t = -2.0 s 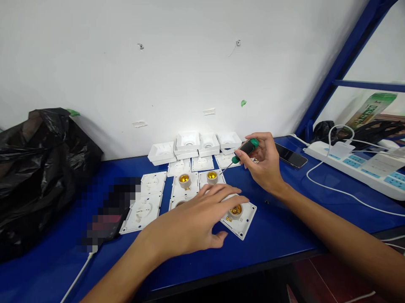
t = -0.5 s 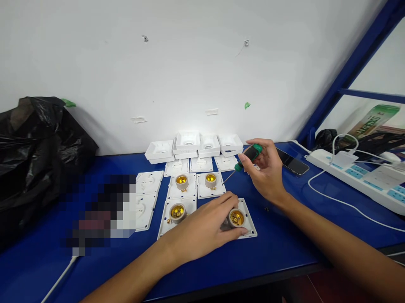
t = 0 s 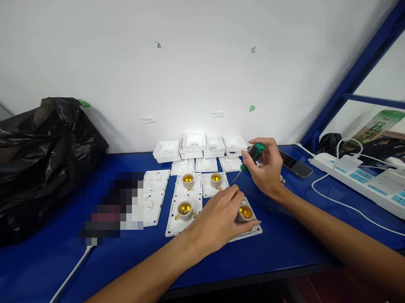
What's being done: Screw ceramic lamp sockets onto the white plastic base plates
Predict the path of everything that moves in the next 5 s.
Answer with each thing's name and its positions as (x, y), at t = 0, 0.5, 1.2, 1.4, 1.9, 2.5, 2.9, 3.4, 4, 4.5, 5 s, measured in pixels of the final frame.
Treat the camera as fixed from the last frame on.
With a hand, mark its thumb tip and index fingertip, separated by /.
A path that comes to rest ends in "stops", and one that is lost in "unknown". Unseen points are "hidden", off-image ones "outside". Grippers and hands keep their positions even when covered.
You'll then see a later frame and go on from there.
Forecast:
green and black screwdriver: (251, 158) (254, 161) (253, 163) (253, 163) (253, 162) (253, 162) (253, 162) (254, 163) (257, 168) (259, 166) (271, 159)
ceramic lamp socket with brass insert: (245, 215) (241, 208) (242, 209) (243, 213) (244, 215) (244, 213) (245, 212) (243, 209) (241, 206) stops
white square plastic base plate: (244, 221) (244, 219) (245, 220) (246, 220) (247, 222) (247, 220) (248, 220) (245, 216) (243, 213) stops
small metal screw: hidden hidden hidden hidden hidden hidden hidden hidden hidden (269, 209) (248, 194)
left hand: (261, 224)/(243, 212) (251, 216)/(246, 205) (250, 221)/(248, 206) (251, 224)/(248, 211) (250, 227)/(254, 208) (250, 225)/(259, 204) (250, 224)/(260, 206) (247, 220)/(257, 202) (245, 216)/(245, 201) (255, 209)/(247, 197) (254, 209)/(249, 193)
right hand: (243, 153)/(250, 146) (247, 157)/(255, 150) (244, 159)/(252, 152) (245, 159)/(252, 152) (245, 159)/(252, 152) (245, 159)/(252, 152) (244, 159)/(251, 152) (245, 159)/(252, 152) (244, 164)/(244, 165) (247, 162)/(247, 163) (275, 140)/(270, 144)

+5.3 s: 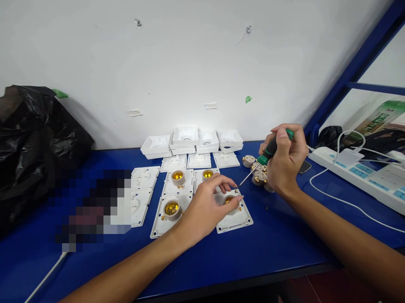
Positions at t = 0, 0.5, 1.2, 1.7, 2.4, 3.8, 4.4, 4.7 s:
green and black screwdriver: (269, 153) (268, 153) (268, 159) (264, 151) (264, 151) (244, 162) (242, 168) (239, 167)
left hand: (242, 196)/(238, 189) (235, 191)/(236, 194) (233, 190)/(230, 198) (230, 188)/(227, 195) (241, 197)/(232, 190) (237, 216)/(231, 203) (236, 216)/(235, 201) (236, 216)/(238, 198)
right hand: (279, 129)/(275, 135) (278, 130)/(274, 137) (278, 139)/(279, 141) (256, 153)/(282, 113) (264, 149)/(282, 123) (237, 167)/(247, 142) (231, 176)/(242, 149) (231, 177)/(238, 148)

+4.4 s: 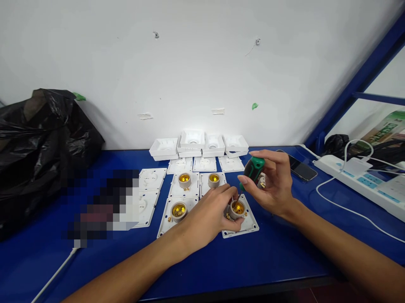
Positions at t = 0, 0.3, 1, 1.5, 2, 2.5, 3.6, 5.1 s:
green and black screwdriver: (251, 173) (248, 171) (243, 169) (252, 175) (251, 175) stops
right hand: (239, 180)/(252, 154) (239, 181)/(248, 153) (236, 180)/(241, 150) (235, 182)/(254, 156) (237, 180)/(249, 157) (238, 181)/(249, 156) (240, 181)/(249, 156) (238, 182)/(242, 158)

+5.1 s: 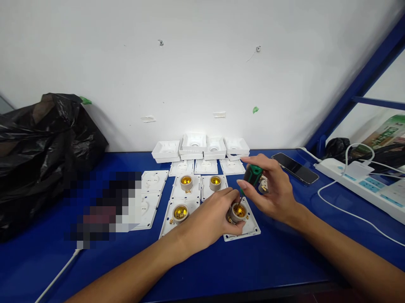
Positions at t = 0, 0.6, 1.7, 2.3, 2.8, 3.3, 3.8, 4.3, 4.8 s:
right hand: (240, 184)/(244, 161) (241, 183)/(244, 162) (244, 182)/(252, 163) (245, 181)/(247, 161) (244, 183)/(245, 159) (240, 184)/(250, 158) (243, 185)/(245, 159) (242, 185)/(245, 157) (247, 182)/(248, 160)

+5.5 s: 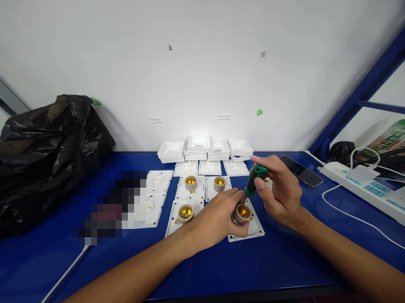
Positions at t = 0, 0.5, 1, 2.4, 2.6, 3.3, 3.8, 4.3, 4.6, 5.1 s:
right hand: (253, 182)/(252, 159) (252, 182)/(253, 160) (251, 184)/(254, 164) (246, 185)/(258, 167) (245, 188)/(262, 168) (246, 185)/(256, 164) (249, 184)/(260, 164) (247, 185)/(260, 165) (249, 184)/(253, 163) (245, 184)/(257, 164)

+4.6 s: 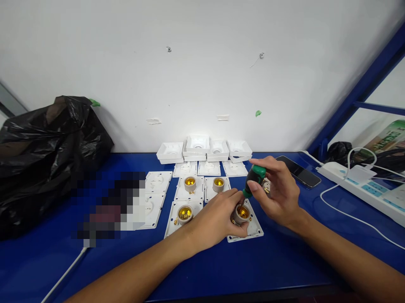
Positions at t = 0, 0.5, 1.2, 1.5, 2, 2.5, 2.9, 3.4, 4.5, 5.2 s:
right hand: (247, 185)/(252, 164) (244, 185)/(255, 164) (245, 186)/(252, 162) (243, 184)/(253, 163) (244, 189)/(253, 165) (247, 185)/(258, 164) (248, 183)/(259, 164) (253, 180)/(264, 161) (250, 181)/(259, 161) (248, 181)/(260, 163)

